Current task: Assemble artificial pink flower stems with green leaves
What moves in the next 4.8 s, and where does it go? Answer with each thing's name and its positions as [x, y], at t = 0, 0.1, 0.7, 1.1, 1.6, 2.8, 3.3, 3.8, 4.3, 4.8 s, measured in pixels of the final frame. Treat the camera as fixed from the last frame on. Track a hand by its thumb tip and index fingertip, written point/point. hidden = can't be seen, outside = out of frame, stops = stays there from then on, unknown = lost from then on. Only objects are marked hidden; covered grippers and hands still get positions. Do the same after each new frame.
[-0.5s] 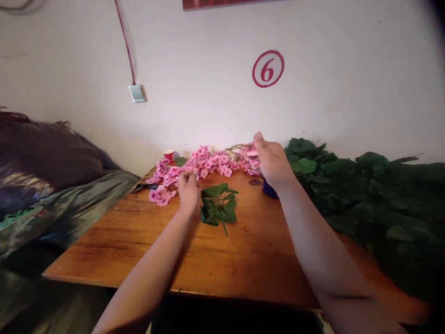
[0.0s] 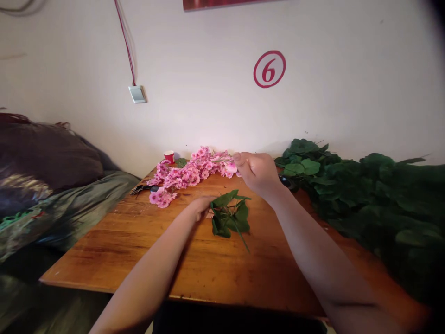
green leafy stem: [230, 215] [229, 215] [224, 217] [229, 220] [236, 222] [235, 222] [236, 222] [228, 215] [210, 198] [200, 205]
small pink flower sprig: [232, 164] [231, 165] [234, 164] [235, 162] [233, 163] [233, 175] [228, 182] [247, 160] [287, 164] [281, 174]
left hand: [222, 198]/[221, 199] [223, 199]/[222, 199] [220, 186]/[219, 184] [224, 195]/[222, 194] [227, 190]/[223, 198] stops
right hand: [235, 154]/[246, 175] [235, 155]/[245, 175] [230, 156]/[247, 171] [232, 155]/[242, 170] [233, 153]/[243, 169] [235, 156]/[239, 172] [228, 165]/[231, 180] [248, 143]/[251, 159] [284, 155]/[291, 170] [277, 169]/[284, 178]

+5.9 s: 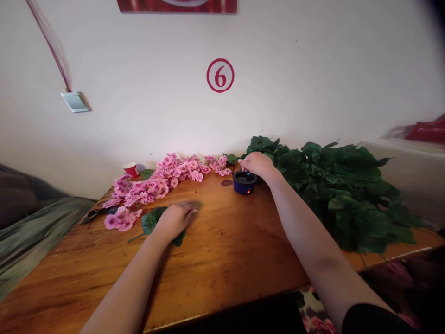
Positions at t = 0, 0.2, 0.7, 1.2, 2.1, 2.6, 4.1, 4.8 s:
green leafy stem: [157, 224] [157, 222] [163, 219] [167, 217] [166, 218] [166, 218] [167, 218] [170, 217]
small pink flower sprig: [244, 168] [246, 158] [228, 195] [228, 210] [227, 210] [227, 211] [225, 211] [225, 207]
left hand: [195, 211]/[195, 214] [195, 211]/[193, 214] [200, 213]/[196, 217] [202, 215]/[199, 218] [202, 215]/[199, 218] [203, 215]/[199, 218] [203, 217]/[199, 220] [205, 216]/[204, 218]
right hand: [240, 161]/[246, 170] [242, 151]/[248, 162] [225, 180]/[229, 194] [224, 198]/[228, 211] [223, 198]/[228, 211] [224, 198]/[228, 211] [222, 199]/[224, 211] [220, 211]/[221, 204]

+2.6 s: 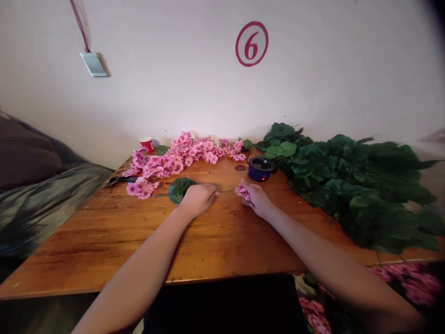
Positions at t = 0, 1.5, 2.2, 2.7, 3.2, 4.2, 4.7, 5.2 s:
left hand: [217, 194]/[213, 196] [217, 195]/[213, 197] [220, 195]/[218, 197] [222, 194]/[222, 199] [222, 196]/[223, 201] [223, 197]/[224, 201] [224, 200]/[224, 203] [219, 199]/[220, 205]
right hand: [242, 180]/[243, 193] [240, 180]/[239, 192] [236, 191]/[237, 185] [233, 193]/[236, 194] [233, 193]/[238, 194] [229, 192]/[235, 195] [233, 200]/[240, 206] [233, 198]/[240, 203]

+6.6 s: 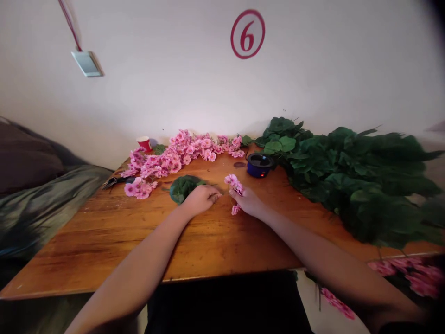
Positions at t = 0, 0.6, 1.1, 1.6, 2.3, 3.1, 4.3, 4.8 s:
green leafy stem: [185, 189] [194, 188] [195, 189] [191, 194] [187, 197] [193, 206] [193, 208] [194, 210]
left hand: [219, 196]/[220, 201] [203, 180]/[206, 177] [205, 190]/[205, 190] [206, 193]/[204, 192] [204, 190]/[199, 193] [200, 195]/[201, 194] stops

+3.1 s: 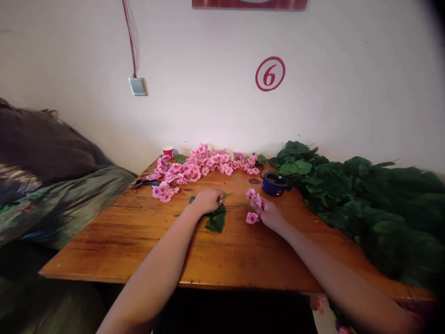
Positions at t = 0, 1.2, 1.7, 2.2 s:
right hand: [250, 203]/[252, 207] [233, 162]/[240, 159] [230, 156]/[239, 153] [233, 158]/[239, 157]

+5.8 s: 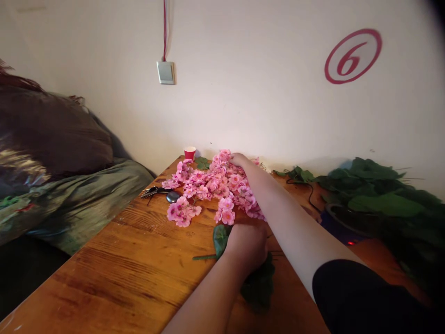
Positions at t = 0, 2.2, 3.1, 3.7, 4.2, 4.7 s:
green leafy stem: [245, 264] [250, 265] [245, 264] [250, 261] [250, 261] [263, 269]
pink flower cluster: hidden hidden [273, 170] [345, 249] [334, 254] [323, 259]
left hand: [264, 239]/[264, 230] [266, 247]/[264, 246] [267, 242]/[261, 242] [278, 239]/[266, 238] [297, 262]/[296, 254] [315, 260]/[325, 257]

